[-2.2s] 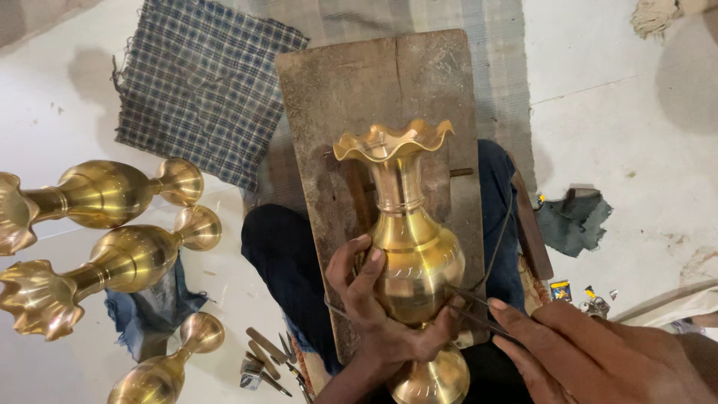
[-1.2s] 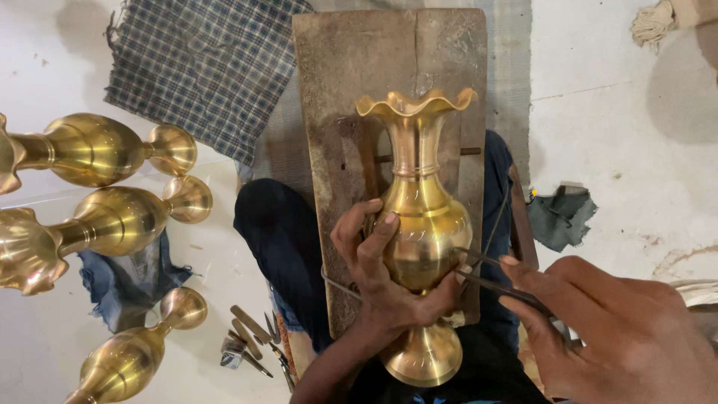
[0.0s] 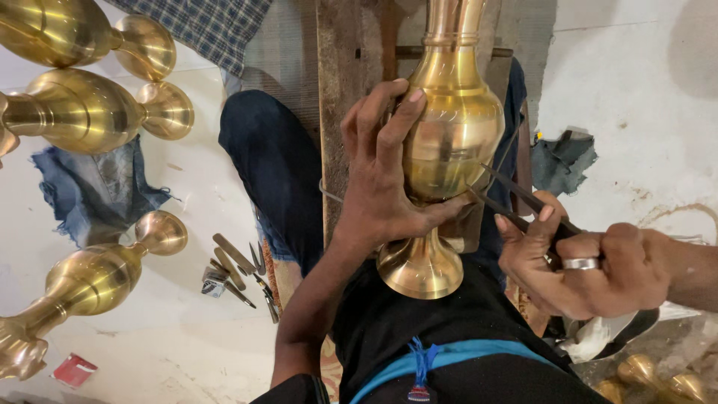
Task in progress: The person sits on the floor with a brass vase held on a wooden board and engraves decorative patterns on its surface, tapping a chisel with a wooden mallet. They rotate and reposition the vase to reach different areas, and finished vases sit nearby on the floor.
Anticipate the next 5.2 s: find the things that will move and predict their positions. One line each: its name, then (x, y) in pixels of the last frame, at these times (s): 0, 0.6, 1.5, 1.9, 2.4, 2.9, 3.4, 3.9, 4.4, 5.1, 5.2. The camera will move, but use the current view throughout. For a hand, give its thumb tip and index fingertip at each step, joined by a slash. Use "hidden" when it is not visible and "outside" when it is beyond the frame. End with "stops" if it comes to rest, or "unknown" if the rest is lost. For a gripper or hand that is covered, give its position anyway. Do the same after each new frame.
brass vase with ruffled rim: (449, 118) (446, 114) (443, 107) (443, 109) (441, 117) (431, 119) (424, 119) (423, 122) (416, 135) (412, 127) (412, 128)
dark metal divider compass: (527, 213) (540, 169) (531, 159) (519, 190) (515, 207) (522, 170) (479, 170) (515, 147) (469, 191) (514, 179) (503, 188)
left hand: (471, 198)/(419, 99) (466, 182)/(415, 92) (468, 152)/(413, 88) (472, 180)/(412, 88) (450, 191)/(410, 91) (457, 189)/(402, 97) (446, 189)/(391, 93) (443, 189)/(391, 94) (437, 197)/(382, 106) (437, 191)/(383, 101) (432, 190)/(379, 102)
right hand: (509, 228)/(556, 214) (530, 199)/(538, 150) (535, 189)/(526, 129) (520, 198)/(514, 170) (485, 213)/(541, 211) (521, 205)/(528, 153) (509, 176)/(552, 194) (520, 180)/(514, 129) (475, 195)/(494, 182) (489, 197)/(497, 150) (475, 203)/(488, 163)

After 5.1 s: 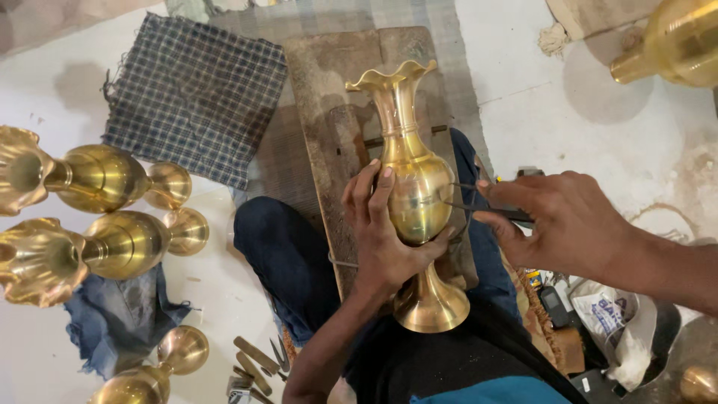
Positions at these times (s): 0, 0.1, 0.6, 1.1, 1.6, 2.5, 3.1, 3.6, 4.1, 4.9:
brass vase with ruffled rim: (414, 185) (414, 186) (407, 195) (398, 190) (411, 189) (440, 182) (437, 179) stops
dark metal divider compass: (499, 202) (494, 210) (481, 217) (437, 224) (473, 234) (518, 235) (531, 221) (508, 199) (472, 201) (499, 189)
left hand: (446, 229)/(391, 172) (442, 230)/(388, 173) (438, 238)/(380, 181) (432, 238)/(373, 182) (441, 239)/(383, 180) (461, 216)/(394, 167) (474, 201)/(400, 160) (469, 203)/(401, 162) stops
right hand: (487, 220)/(480, 186) (478, 226)/(477, 195) (473, 232)/(507, 225) (445, 274)/(445, 236) (475, 245)/(496, 229) (518, 229)/(515, 215) (510, 228)/(523, 196) (537, 225)/(494, 193) (525, 223)/(497, 207) (512, 210)/(487, 180)

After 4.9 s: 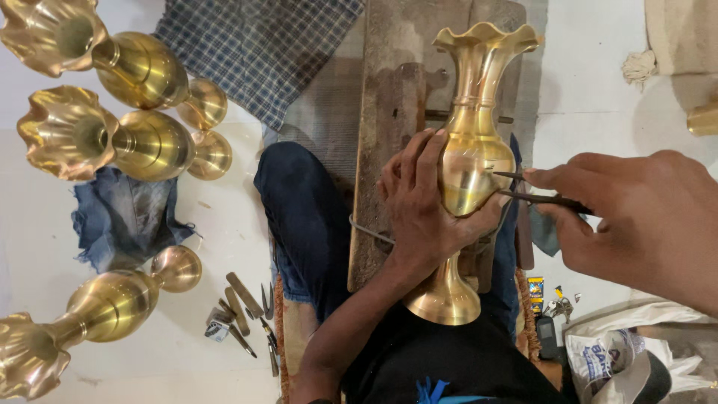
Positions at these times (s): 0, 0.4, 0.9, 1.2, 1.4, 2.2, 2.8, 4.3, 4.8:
brass vase with ruffled rim: (473, 160) (470, 161) (469, 158) (471, 158) (467, 163) (460, 161) (448, 167) (481, 177) (482, 170)
dark metal divider compass: (541, 192) (548, 190) (547, 187) (534, 196) (508, 201) (541, 189) (518, 229) (506, 215) (558, 241)
left hand: (498, 202)/(444, 137) (487, 197)/(441, 129) (486, 198)/(440, 130) (491, 195)/(442, 128) (489, 205)/(436, 132) (491, 210)/(431, 131) (476, 220)/(417, 138) (507, 221)/(463, 149) (491, 210)/(445, 135)
right hand: (549, 217)/(530, 180) (544, 216)/(541, 177) (540, 211)/(536, 169) (557, 214)/(530, 180) (542, 207)/(575, 202) (553, 220)/(533, 169) (494, 228)/(497, 234) (553, 218)/(515, 221) (548, 244)/(556, 221)

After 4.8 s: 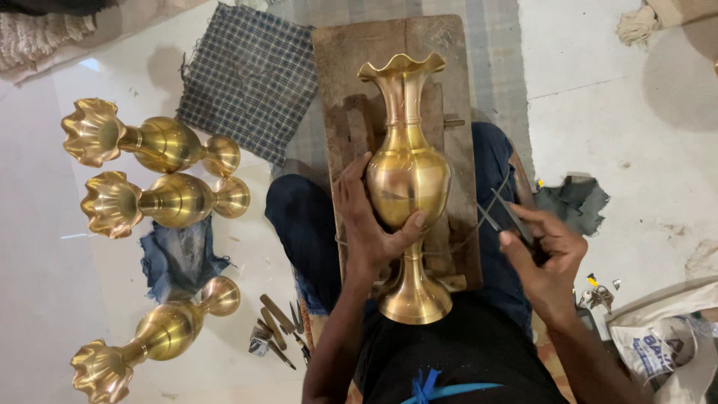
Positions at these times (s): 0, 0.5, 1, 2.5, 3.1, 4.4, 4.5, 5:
brass vase with ruffled rim: (408, 176) (405, 176) (404, 177) (403, 176) (398, 180) (389, 184) stops
dark metal divider compass: (514, 229) (479, 224) (452, 207) (476, 191) (450, 208) (466, 226) (464, 226) (424, 239)
left hand: (426, 210)/(367, 153) (429, 202)/(371, 153) (437, 206)/(368, 157) (430, 205)/(371, 156) (431, 216)/(365, 157) (430, 225)/(357, 162) (426, 227)/(355, 162) (425, 232)/(357, 163)
right hand: (504, 234)/(510, 209) (471, 235)/(484, 210) (492, 235)/(457, 208) (478, 214)/(477, 180) (475, 223)/(495, 199) (447, 229)/(449, 239) (453, 230)/(470, 245) (441, 277)/(422, 242)

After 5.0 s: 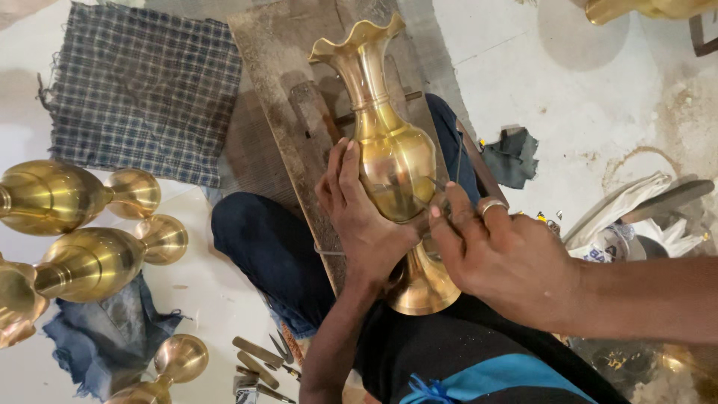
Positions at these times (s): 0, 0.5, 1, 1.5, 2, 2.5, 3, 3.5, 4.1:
brass vase with ruffled rim: (394, 160) (405, 154) (407, 149) stops
dark metal divider compass: (445, 208) (480, 168) (530, 153) (504, 170) (480, 158) (462, 158) (456, 162) (484, 141) (485, 143)
left hand: (437, 202)/(350, 145) (443, 193)/(367, 135) (438, 178)/(365, 138) (444, 167)/(373, 123) (444, 166)/(372, 126) (452, 164)/(372, 131) (445, 166)/(371, 130) stops
right hand: (474, 241)/(446, 211) (494, 149)/(502, 140) (521, 143)/(517, 126) (493, 183)/(503, 153) (516, 186)/(483, 157) (519, 175)/(483, 158) (508, 176)/(470, 165) (502, 157)/(473, 137) (505, 161)/(490, 141)

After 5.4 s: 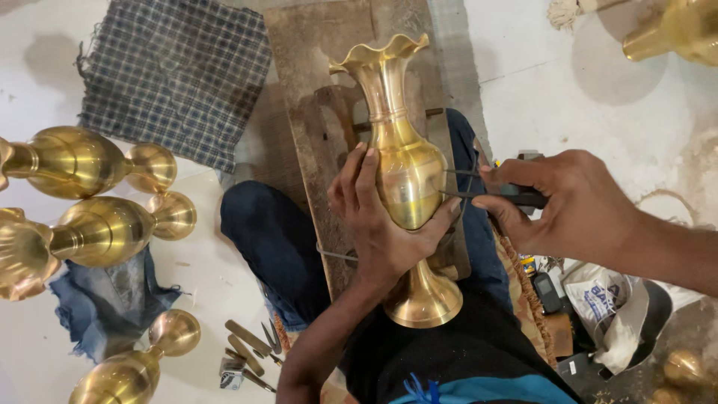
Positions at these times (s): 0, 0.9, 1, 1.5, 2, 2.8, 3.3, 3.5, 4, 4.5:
dark metal divider compass: (494, 189) (451, 211) (448, 210) (476, 215) (480, 198) (509, 222) (497, 212) (495, 204) (491, 182) (478, 189)
left hand: (448, 202)/(372, 151) (436, 215)/(366, 155) (435, 212)/(365, 156) (446, 210)/(369, 154) (454, 201)/(412, 156) (430, 209)/(358, 154) (436, 192)/(366, 149) stops
right hand: (488, 207)/(489, 180) (468, 240)/(457, 206) (468, 254)/(453, 212) (480, 219)/(499, 210) (511, 211)/(507, 207) (492, 233)/(510, 198) (486, 226)/(492, 186) (485, 224)/(483, 178) (480, 210)/(469, 165) (492, 212)/(470, 177)

